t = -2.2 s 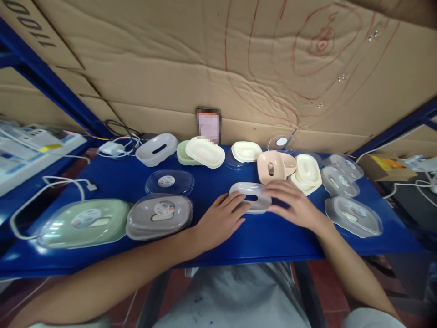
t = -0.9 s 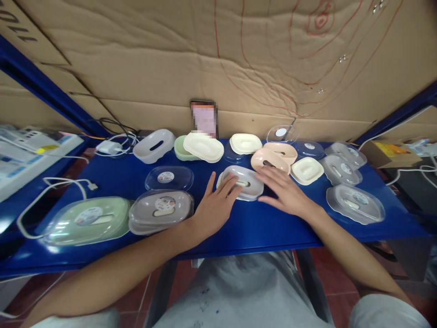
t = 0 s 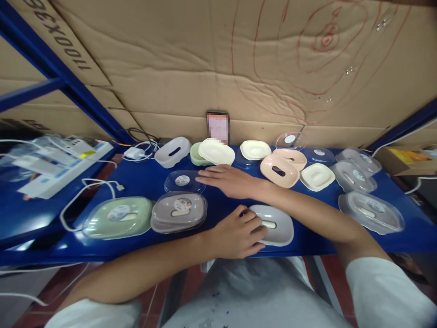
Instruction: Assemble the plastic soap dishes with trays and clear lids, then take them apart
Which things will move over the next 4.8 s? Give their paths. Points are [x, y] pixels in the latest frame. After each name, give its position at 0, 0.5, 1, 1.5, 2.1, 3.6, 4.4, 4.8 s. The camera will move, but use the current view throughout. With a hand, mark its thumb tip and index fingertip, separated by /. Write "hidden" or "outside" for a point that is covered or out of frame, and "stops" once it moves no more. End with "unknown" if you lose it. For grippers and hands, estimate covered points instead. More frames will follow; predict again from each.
gray slotted soap dish: [269, 225] [271, 230] [259, 204] [257, 200] [255, 199] [241, 190] [221, 175] [221, 175]
clear lid with sticker: [185, 181] [243, 190] [262, 182] [258, 195] [256, 194] [242, 186] [221, 171] [221, 171]
peach slotted soap dish: [279, 170] [279, 170] [279, 170] [279, 170] [279, 170] [288, 168] [263, 195] [258, 195]
peach slotted soap dish: [292, 159] [292, 159] [292, 159] [292, 159] [292, 159] [292, 159] [291, 159] [284, 171]
large gray lidded soap dish: [179, 211] [179, 211] [179, 211] [179, 211] [181, 210] [180, 194] stops
left hand: [265, 245]/[265, 230] [261, 245]/[264, 235] [254, 220]/[256, 213] [254, 211]/[258, 201] [193, 220]/[191, 196] [249, 200]/[250, 196] [255, 216]/[259, 209] [248, 210]/[252, 207]
right hand: [220, 183]/[200, 182] [246, 200]/[246, 187] [266, 193]/[258, 176] [268, 214]/[259, 196] [267, 213]/[257, 196] [290, 182]/[285, 166] [290, 173]/[286, 161] [282, 181]/[278, 175]

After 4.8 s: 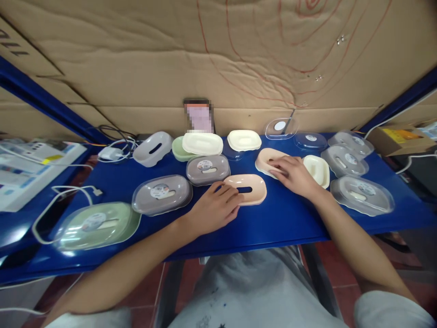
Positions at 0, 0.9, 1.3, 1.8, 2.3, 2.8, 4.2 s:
peach slotted soap dish: [244, 190] [259, 199] [251, 196] [244, 188] [244, 185] [244, 185] [266, 163]
cream soap tray: [268, 171] [258, 200] [252, 197] [246, 188] [246, 186] hidden hidden
clear lid with sticker: [281, 127] [281, 127] [280, 128] [278, 131] [266, 157] [244, 181] [265, 159]
cream soap tray: [244, 140] [244, 140] [244, 140] [244, 140] [244, 140] [244, 140] [247, 188]
left hand: [237, 204]/[241, 201] [251, 220]/[254, 210] [245, 212]/[244, 207] [239, 202]/[239, 199] [237, 198]/[240, 190] [237, 199]/[241, 172] [241, 204]/[243, 196]
right hand: [272, 171]/[268, 165] [272, 212]/[257, 206] [284, 137]/[284, 119] [280, 137]/[277, 127] [264, 166]/[257, 153] [251, 199]/[238, 190] [250, 203]/[240, 204]

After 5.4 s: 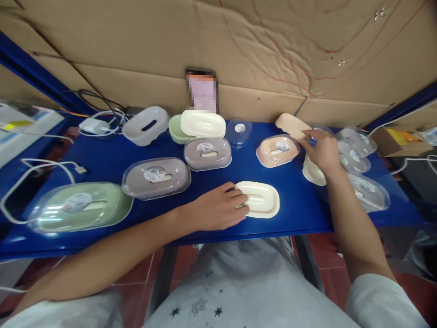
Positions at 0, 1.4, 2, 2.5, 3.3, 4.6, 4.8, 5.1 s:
peach slotted soap dish: [294, 127] [258, 197] [253, 193] [250, 184] [248, 182] [246, 173] [246, 155] [244, 149]
cream soap tray: [257, 199] [258, 198] [252, 194] [249, 185] hidden hidden hidden hidden
clear lid with sticker: [239, 131] [239, 131] [242, 136] [248, 126] [248, 178] [245, 170] [246, 151] [243, 144]
left hand: [244, 216]/[242, 212] [248, 212]/[257, 207] [244, 209]/[252, 202] [240, 199]/[244, 193] [240, 198]/[240, 186] [239, 184]/[241, 173] [209, 152]/[213, 147] [176, 142]/[181, 130]
right hand: [301, 138]/[299, 134] [266, 172]/[250, 166] [244, 150]/[235, 129] [249, 145]/[246, 120] [249, 203]/[241, 174] [249, 186]/[247, 164] [248, 166]/[248, 148] [235, 145]/[227, 134]

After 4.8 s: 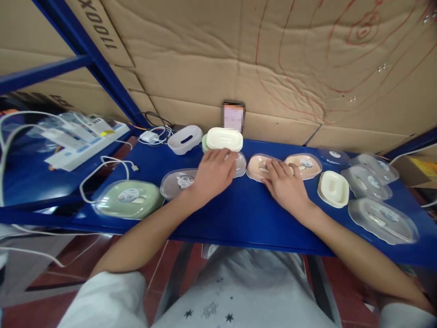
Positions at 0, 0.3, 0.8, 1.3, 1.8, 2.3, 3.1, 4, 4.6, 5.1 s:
cream soap tray: [225, 139] [225, 139] [227, 140] [266, 190] [266, 197] [266, 198] [274, 219] [266, 210] [265, 206] [264, 206]
green slotted soap dish: [206, 143] [208, 142] [209, 140] [217, 144] [224, 148] [221, 154] [264, 194] [266, 206] stops
left hand: [234, 163]/[237, 159] [208, 153]/[213, 144] [207, 153]/[213, 142] [208, 153]/[212, 155] [217, 149]/[219, 147] [233, 172]/[246, 165] [260, 218]/[274, 213] [260, 225]/[263, 216] stops
right hand: [265, 179]/[266, 163] [256, 159]/[249, 149] [242, 149]/[239, 148] [286, 205]/[280, 199] [277, 205]/[270, 198] [277, 209]/[272, 194] [275, 229]/[271, 203] [275, 228]/[265, 214] [204, 157]/[208, 142] [202, 148]/[208, 138]

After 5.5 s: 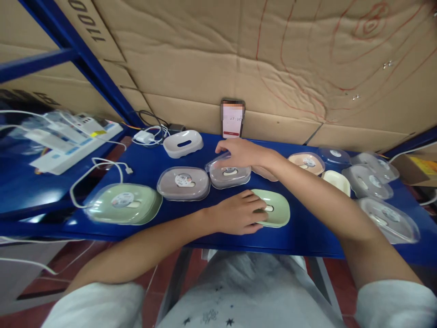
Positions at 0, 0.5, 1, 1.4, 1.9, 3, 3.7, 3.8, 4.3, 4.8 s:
green slotted soap dish: [268, 208] [272, 208] [266, 209] [266, 209] [270, 183] [269, 171] stops
clear lid with sticker: [224, 162] [276, 199] [268, 203] [267, 203] [272, 178] [270, 166] stops
left hand: [263, 226]/[265, 219] [262, 227]/[270, 209] [262, 231]/[275, 194] [261, 230]/[275, 190] [253, 191]/[253, 175] [225, 172]/[228, 162] stops
right hand: [216, 164]/[217, 153] [283, 219]/[284, 197] [273, 225]/[270, 206] [269, 226]/[265, 205] [274, 198]/[269, 179] [229, 123]/[224, 122] [231, 124]/[223, 128] [232, 124]/[224, 128] [224, 121]/[221, 126] [198, 138]/[191, 130]

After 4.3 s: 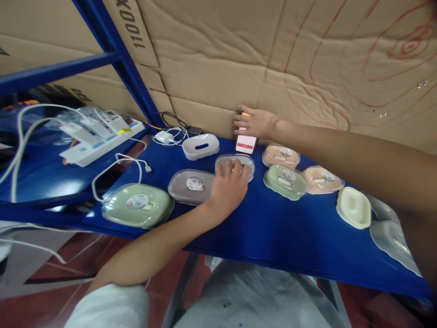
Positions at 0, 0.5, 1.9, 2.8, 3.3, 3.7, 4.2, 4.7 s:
gray slotted soap dish: [201, 147] [201, 145] [296, 209] [292, 221] [290, 215] [283, 216] [287, 217] [280, 217]
cream soap tray: [354, 208] [354, 208] [348, 220] [300, 221] [297, 216] [291, 217] [295, 219] hidden
clear lid with sticker: [359, 173] [359, 173] [359, 173] [359, 173] [359, 173] [353, 174] [330, 202] [284, 212]
left hand: [244, 180]/[246, 168] [243, 179]/[246, 170] [286, 223]/[290, 220] [284, 239]/[289, 234] [279, 234]/[288, 225] [275, 228]/[272, 219] [274, 231]/[295, 204] [275, 241]/[293, 197]
right hand: [244, 128]/[239, 132] [217, 142]/[210, 134] [338, 239]/[336, 229] [307, 243]/[305, 225] [353, 203]/[344, 192] [347, 155]/[351, 151] [325, 217]/[329, 185] [283, 235]/[278, 209]

